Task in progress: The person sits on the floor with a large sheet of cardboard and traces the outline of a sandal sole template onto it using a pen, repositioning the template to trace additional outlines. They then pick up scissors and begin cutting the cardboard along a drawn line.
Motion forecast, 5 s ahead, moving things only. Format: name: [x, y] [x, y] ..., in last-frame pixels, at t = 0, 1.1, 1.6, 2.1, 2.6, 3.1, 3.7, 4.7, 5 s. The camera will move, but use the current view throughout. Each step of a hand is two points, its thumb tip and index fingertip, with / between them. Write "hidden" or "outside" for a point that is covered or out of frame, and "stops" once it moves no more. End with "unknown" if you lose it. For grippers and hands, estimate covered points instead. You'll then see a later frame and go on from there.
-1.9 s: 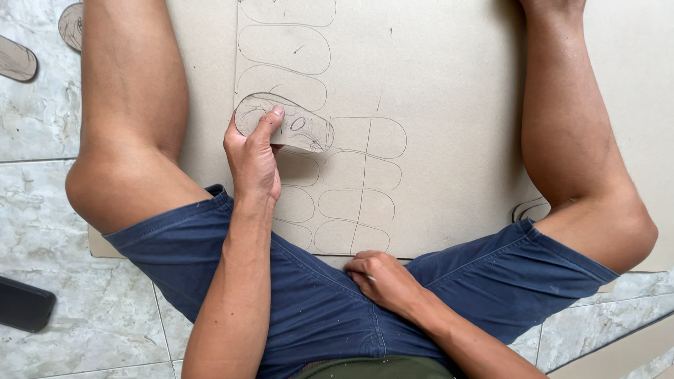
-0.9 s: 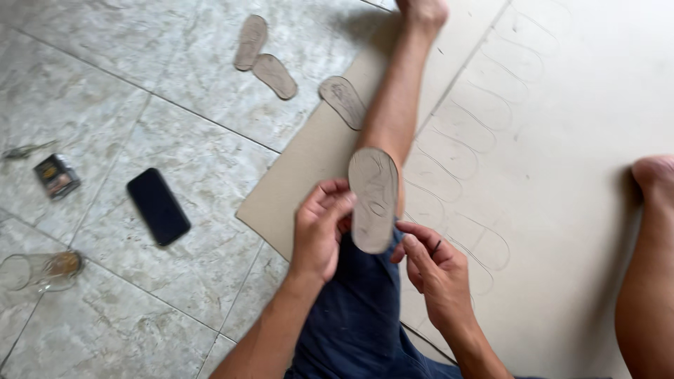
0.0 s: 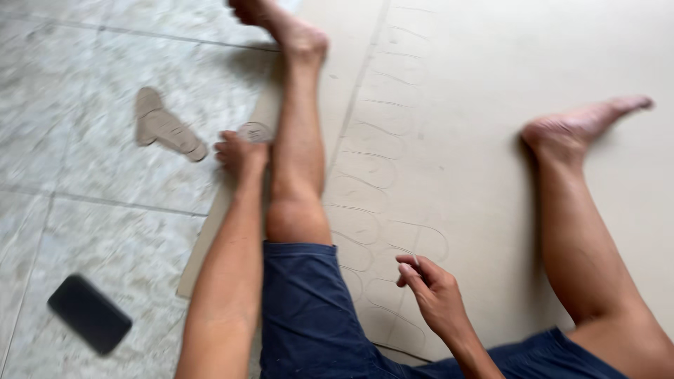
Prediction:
scribbled cardboard sole template marked 5: [254, 135] [414, 213] stops
thin pen: [416, 262] [455, 230] [454, 229] [454, 229] [487, 193] [380, 199] [436, 203] [390, 276] [457, 244]
left hand: [271, 139]/[221, 130] [387, 226]/[379, 211] [384, 228]/[377, 212] [384, 227]/[376, 211] [421, 256]/[431, 227] [422, 263]/[433, 240] [421, 259]/[438, 220] [420, 229]/[426, 233] [417, 224]/[430, 224]
right hand: [404, 267]/[399, 262] [438, 222]/[444, 215] [434, 233]/[444, 218] [434, 234]/[442, 220] [466, 192]/[454, 199] [388, 205]/[402, 215] [425, 203]/[423, 207] [393, 263]/[391, 247] [454, 233]/[456, 217]

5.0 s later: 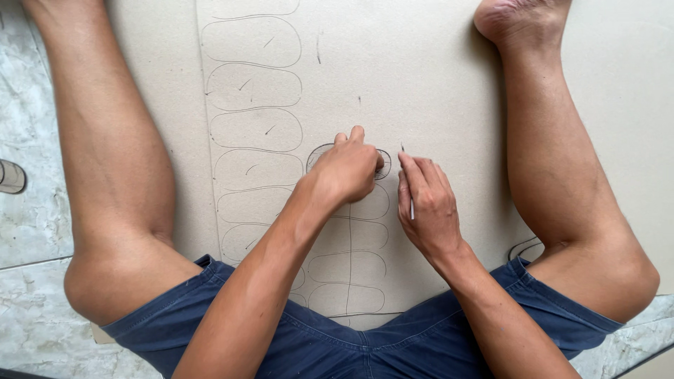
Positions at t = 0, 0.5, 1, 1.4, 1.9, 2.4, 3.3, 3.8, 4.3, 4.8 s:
scribbled cardboard sole template marked 5: [350, 162] [344, 145] [353, 131] [351, 129] [349, 130] [354, 130] [355, 138] [351, 132] [352, 130] [359, 136]
thin pen: [409, 189] [399, 143] [407, 130] [408, 134] [406, 135] [403, 131] [329, 101] [377, 211] [332, 206] [418, 146]
left hand: [360, 173]/[377, 166] [320, 141]/[323, 122] [327, 150]/[314, 132] [324, 149]/[311, 129] [322, 149]/[309, 129] [343, 153]/[352, 130] [374, 174]/[382, 135] [364, 164]/[366, 163] [364, 147]/[369, 149] [343, 138]/[351, 130]
right hand: [403, 176]/[402, 156] [375, 142]/[375, 134] [385, 132]/[393, 116] [380, 149]/[391, 121] [379, 149]/[389, 123] [383, 148]/[394, 122] [324, 106]/[330, 118] [361, 204]/[351, 195] [332, 189]/[327, 168] [427, 128]/[407, 120]

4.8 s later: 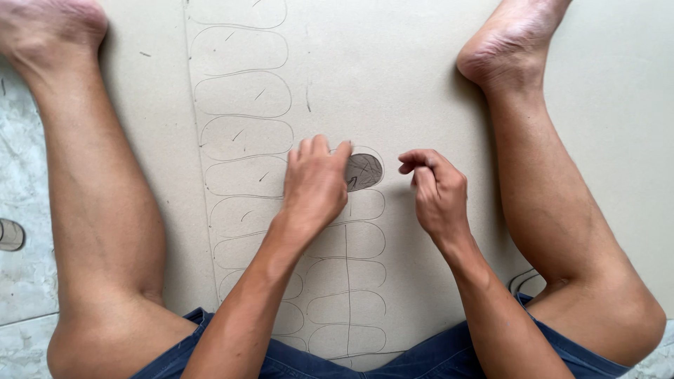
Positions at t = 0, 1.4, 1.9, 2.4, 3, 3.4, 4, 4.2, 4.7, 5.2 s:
scribbled cardboard sole template marked 5: [354, 172] [347, 127] [346, 150] [347, 154] [342, 129] [347, 128] [343, 128] [342, 127] [328, 136] [265, 163]
thin pen: [413, 181] [395, 133] [323, 112] [286, 121] [381, 192] [307, 157] [418, 150] [424, 166] [359, 220] [395, 178]
left hand: [338, 174]/[346, 166] [337, 150]/[351, 129] [373, 173]/[372, 138] [364, 172]/[368, 151] [361, 158]/[368, 150] [369, 164]/[371, 165] [360, 144]/[374, 138] [350, 143]/[368, 135] [312, 135]/[318, 128] [246, 167]/[259, 151]
right hand: [421, 164]/[401, 156] [374, 137]/[383, 118] [314, 125]/[310, 128] [300, 123]/[318, 137] [364, 192]/[350, 192] [311, 189]/[304, 158] [404, 132]/[400, 123] [410, 153]/[400, 149] [340, 213]/[334, 203] [378, 172]/[372, 169]

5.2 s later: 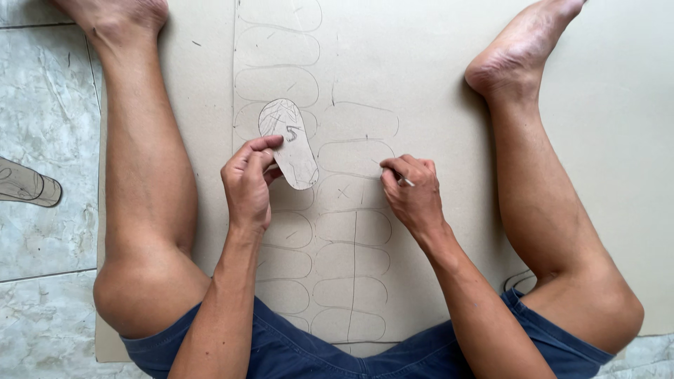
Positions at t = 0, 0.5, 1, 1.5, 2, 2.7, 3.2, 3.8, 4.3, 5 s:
scribbled cardboard sole template marked 5: [289, 144] [286, 147] [330, 151] [330, 151] [330, 151] [329, 148] [358, 121] [305, 111] [337, 92] [362, 94]
thin pen: [401, 177] [374, 125] [425, 143] [377, 188] [336, 120] [384, 183] [398, 153] [326, 84] [376, 107] [412, 103]
left hand: [267, 151]/[281, 138] [273, 156]/[280, 146] [299, 155]/[276, 120] [325, 191]/[320, 163] [328, 243]/[327, 202] [332, 152]/[276, 142] [349, 119]/[345, 117] [302, 94]/[307, 96] [323, 88]/[338, 87] [337, 122]/[319, 99]
right hand: [386, 170]/[380, 168] [359, 123]/[352, 122] [414, 130]/[395, 132] [364, 186]/[361, 175] [342, 138]/[340, 137] [378, 184]/[376, 161] [385, 146]/[382, 147] [306, 80]/[309, 104] [361, 103]/[356, 123] [385, 107]/[395, 101]

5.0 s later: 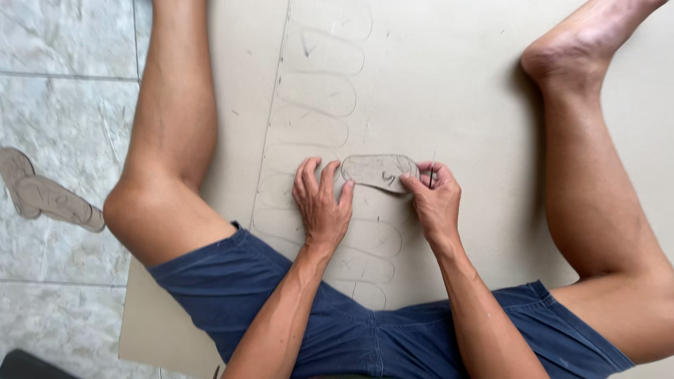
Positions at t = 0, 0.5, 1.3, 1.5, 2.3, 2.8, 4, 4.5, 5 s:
scribbled cardboard sole template marked 5: [380, 173] [382, 175] [377, 175] [377, 174] [380, 189] [377, 173] [378, 175] [382, 141] [389, 139]
thin pen: [432, 176] [435, 186] [428, 187] [420, 184] [342, 155] [440, 220] [422, 218] [435, 152] [442, 156]
left hand: [354, 183]/[340, 160] [356, 186]/[348, 167] [348, 185]/[346, 168] [377, 206]/[387, 184] [392, 222]/[404, 197] [387, 205]/[395, 191] [382, 187]/[394, 191] [346, 146]/[346, 128] [359, 158]/[353, 141]
right hand: [405, 175]/[416, 167] [410, 185]/[421, 174] [406, 186]/[413, 174] [407, 184]/[413, 175] [351, 159]/[361, 174] [421, 214]/[407, 211] [422, 204]/[425, 183] [412, 156]/[412, 151] [419, 155]/[429, 147]

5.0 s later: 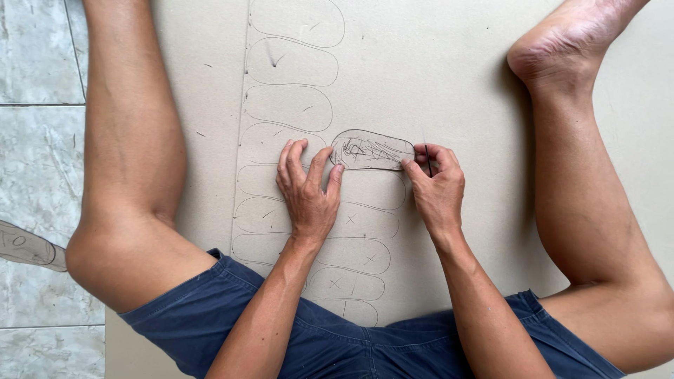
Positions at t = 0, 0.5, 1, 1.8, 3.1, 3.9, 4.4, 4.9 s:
scribbled cardboard sole template marked 5: [372, 149] [368, 152] [371, 150] [369, 153] [368, 152] [377, 120] [375, 120] [369, 119]
thin pen: [428, 159] [422, 162] [429, 142] [382, 131] [426, 191] [431, 123] [430, 124] [417, 125]
left hand: [343, 167]/[335, 149] [340, 169]/[330, 151] [391, 201]/[391, 163] [388, 200]/[402, 154] [375, 167]/[392, 163] [343, 132]/[331, 112] [343, 129]/[337, 111] [350, 129]/[362, 114]
right hand: [404, 159]/[414, 150] [401, 160]/[408, 151] [408, 138]/[418, 146] [372, 128]/[371, 140] [422, 173]/[420, 159] [403, 125]/[419, 111] [403, 127]/[416, 117] [398, 126]/[407, 114]

